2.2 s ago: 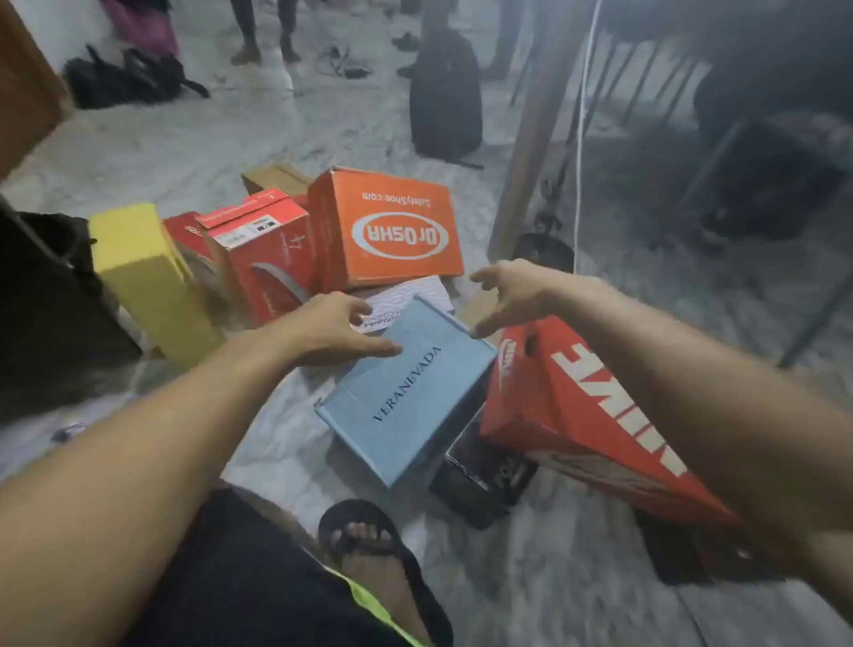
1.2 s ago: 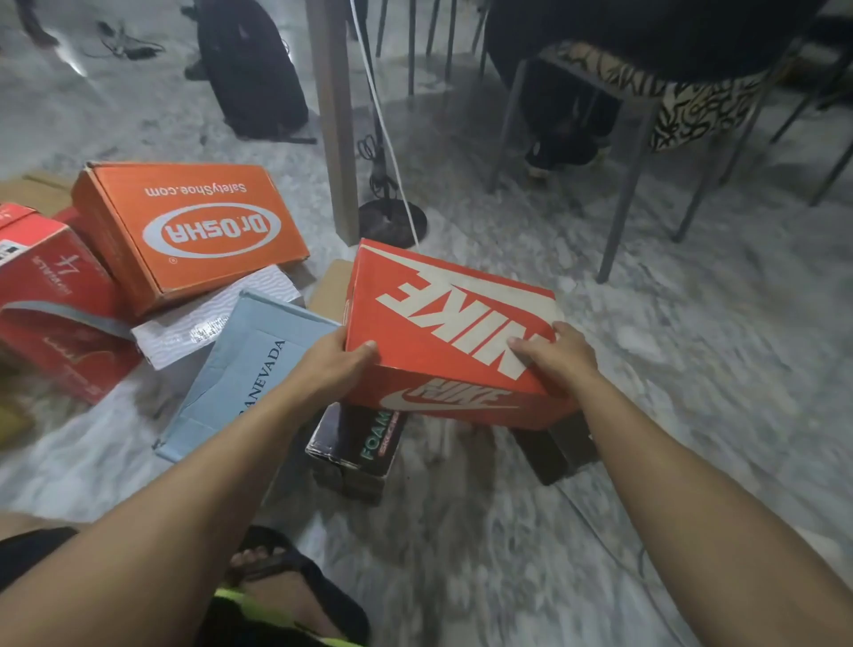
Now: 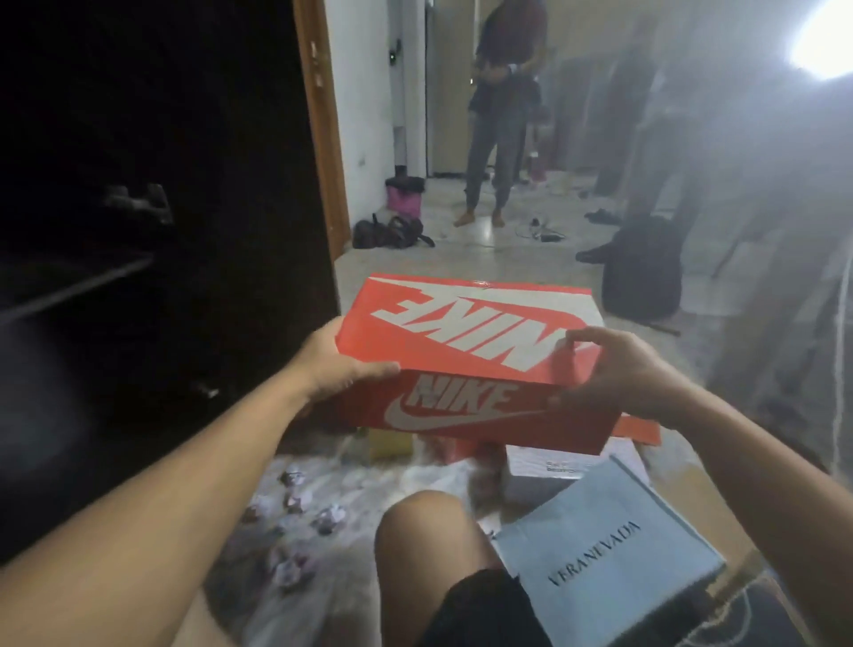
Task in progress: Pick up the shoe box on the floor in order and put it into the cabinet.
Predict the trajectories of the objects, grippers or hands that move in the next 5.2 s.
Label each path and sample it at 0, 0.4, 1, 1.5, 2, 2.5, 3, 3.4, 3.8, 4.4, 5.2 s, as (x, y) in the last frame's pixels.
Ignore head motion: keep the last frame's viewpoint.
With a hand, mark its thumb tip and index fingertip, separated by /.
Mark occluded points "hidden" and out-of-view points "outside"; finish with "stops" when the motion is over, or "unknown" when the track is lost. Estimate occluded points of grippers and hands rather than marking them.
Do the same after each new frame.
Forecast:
red Nike shoe box: (469, 363) (307, 398) (159, 446) (92, 472) (63, 461) (53, 451) (58, 442) (49, 440) (38, 438) stops
left hand: (399, 368)/(378, 331) (247, 431)/(211, 398) (97, 511)/(67, 479) (55, 548)/(11, 531) (49, 523)/outside (28, 503)/outside (30, 492)/(9, 465) unknown
right hand: (550, 407)/(560, 344) (394, 414)/(397, 355) (250, 444)/(243, 393) (190, 458)/(166, 419) (132, 438)/(123, 434) (116, 451)/(97, 422) (124, 455)/(103, 414) unknown

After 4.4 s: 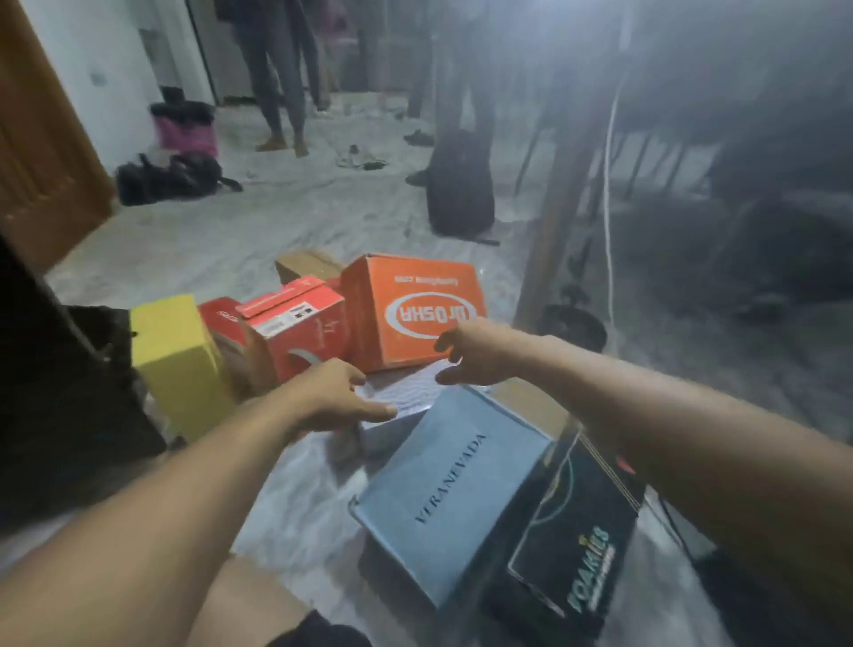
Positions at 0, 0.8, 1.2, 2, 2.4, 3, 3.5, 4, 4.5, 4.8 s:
black Foamies shoe box: (573, 540) (601, 526) (606, 525) (695, 400) (438, 343) outside outside outside outside outside
left hand: (401, 409)/(364, 395) (565, 545)/(539, 548) (584, 566)/(579, 582) (570, 420)/(572, 430) (347, 346)/(333, 357) outside outside outside outside outside
right hand: (436, 377)/(438, 347) (618, 474)/(635, 444) (592, 456)/(627, 434) (718, 256)/(709, 278) (521, 249)/(524, 258) (157, 357)/(172, 321) outside outside outside outside

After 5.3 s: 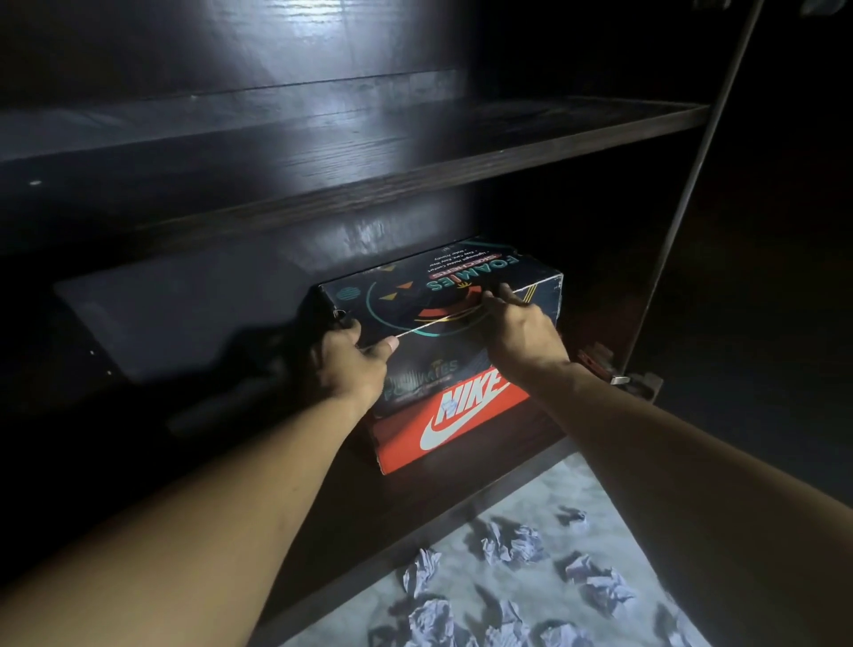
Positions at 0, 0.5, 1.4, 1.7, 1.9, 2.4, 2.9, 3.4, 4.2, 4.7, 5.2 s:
black Foamies shoe box: (437, 324) (456, 312) (504, 390) stops
left hand: (391, 333)/(351, 317) (424, 352)/(380, 311) unknown
right hand: (491, 310)/(484, 289) (525, 362)/(523, 294) unknown

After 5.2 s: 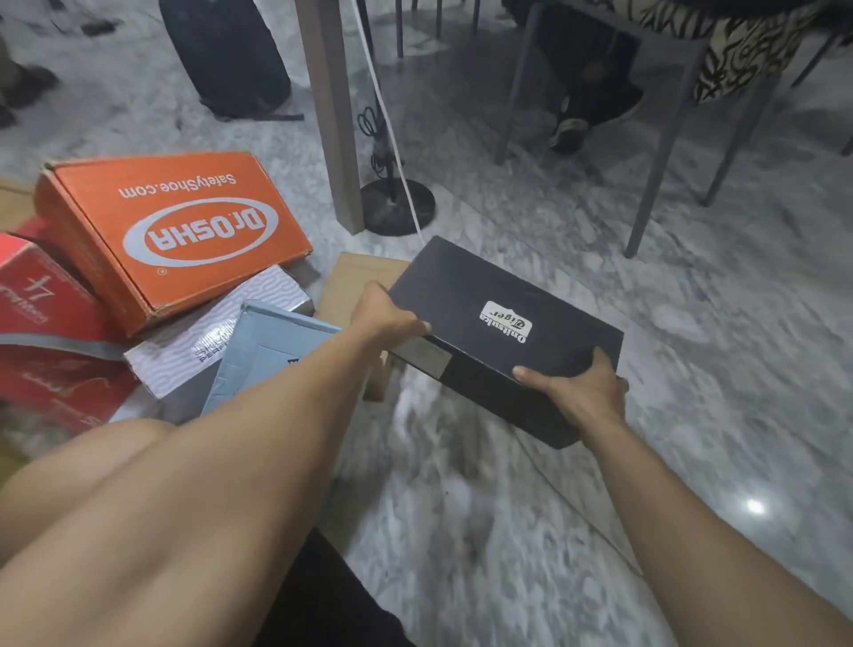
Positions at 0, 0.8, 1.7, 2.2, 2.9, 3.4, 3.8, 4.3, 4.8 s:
dark Onitsuka Tiger shoe box: (504, 336) (21, 227) hidden hidden hidden hidden hidden hidden hidden
left hand: (430, 323)/(393, 299) (85, 271)/(27, 237) outside unknown
right hand: (514, 369)/(591, 347) (249, 237)/(308, 205) outside outside unknown

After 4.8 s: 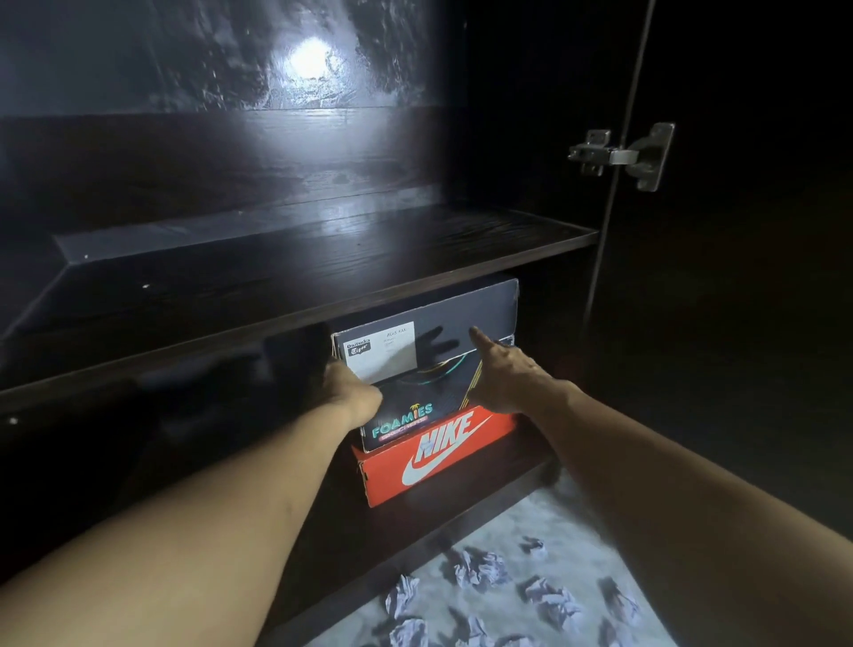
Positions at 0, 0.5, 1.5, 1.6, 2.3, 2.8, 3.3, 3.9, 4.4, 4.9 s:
dark Onitsuka Tiger shoe box: (426, 334) (445, 333) stops
light blue Veranevada shoe box: hidden hidden hidden hidden hidden hidden hidden outside (604, 237) (527, 192)
left hand: (375, 399)/(354, 371) (721, 583)/(636, 527) unknown
right hand: (471, 388)/(473, 319) (837, 553)/(825, 489) unknown

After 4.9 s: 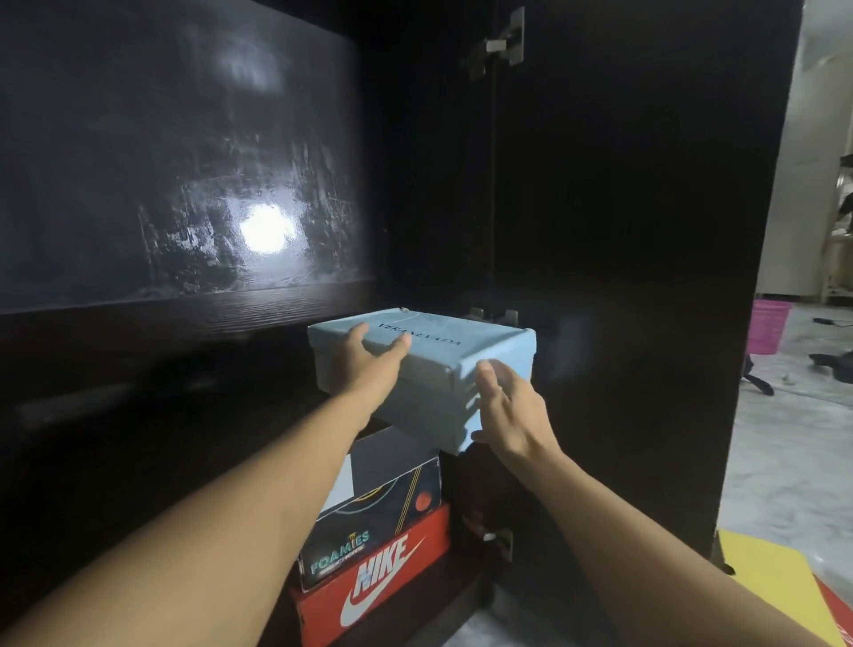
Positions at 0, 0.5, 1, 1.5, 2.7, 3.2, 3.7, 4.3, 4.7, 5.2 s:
light blue Veranevada shoe box: (420, 374) (408, 357) (390, 350) (395, 350) hidden hidden hidden hidden hidden hidden
left hand: (407, 331)/(366, 320) (410, 368)/(367, 321) (399, 363)/(357, 317) (430, 374)/(379, 310) unknown
right hand: (477, 359)/(467, 380) (477, 386)/(459, 329) (456, 387)/(441, 343) (492, 390)/(480, 353) unknown

